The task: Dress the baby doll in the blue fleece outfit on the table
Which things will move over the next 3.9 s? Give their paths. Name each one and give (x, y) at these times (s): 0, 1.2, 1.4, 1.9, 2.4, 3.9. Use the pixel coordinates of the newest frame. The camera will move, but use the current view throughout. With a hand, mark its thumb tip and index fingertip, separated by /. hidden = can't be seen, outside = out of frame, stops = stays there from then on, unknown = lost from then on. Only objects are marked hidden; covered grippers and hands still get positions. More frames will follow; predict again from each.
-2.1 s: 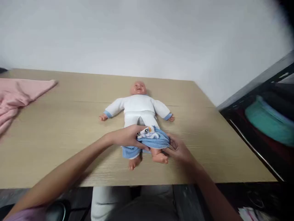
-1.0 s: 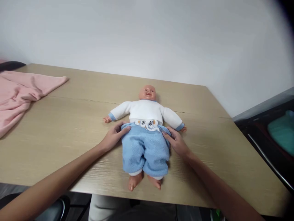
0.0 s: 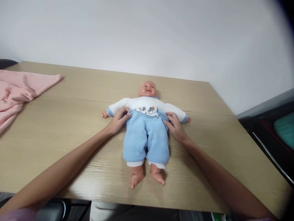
left hand: (132, 113)/(132, 114) (128, 116)/(130, 116) (129, 114)/(130, 113) (126, 116)/(124, 119) (134, 110)/(132, 112) (125, 118)/(126, 114)
right hand: (163, 120)/(163, 120) (167, 121)/(162, 116) (166, 118)/(161, 116) (168, 124)/(168, 124) (159, 114)/(162, 116) (133, 102)/(124, 100)

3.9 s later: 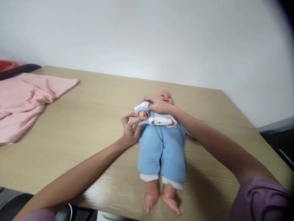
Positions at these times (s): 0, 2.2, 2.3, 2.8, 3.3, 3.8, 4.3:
blue fleece overalls: (162, 147) (159, 142) stops
left hand: (142, 124)/(143, 120) (154, 107)/(153, 108) (154, 105)/(153, 108) (151, 118)/(151, 114) (139, 120)/(141, 117) (172, 115)/(171, 109) (189, 119)/(186, 117)
right hand: (148, 108)/(140, 105) (160, 108)/(162, 109) (165, 109)/(168, 111) (169, 111)/(172, 115) (171, 113)/(173, 114) (193, 136)/(192, 122) (203, 124)/(205, 116)

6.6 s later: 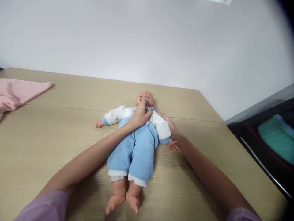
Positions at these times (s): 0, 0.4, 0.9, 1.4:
left hand: (150, 110)/(151, 105) (154, 112)/(153, 110) (151, 110)/(152, 109) (161, 124)/(159, 120)
right hand: (157, 113)/(155, 116) (171, 129)/(171, 123) (173, 128)/(172, 125) (161, 125)/(163, 130)

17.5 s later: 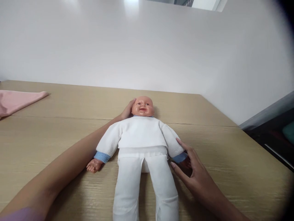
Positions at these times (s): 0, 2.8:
left hand: (136, 98)/(148, 106) outside
right hand: (174, 162)/(177, 141) outside

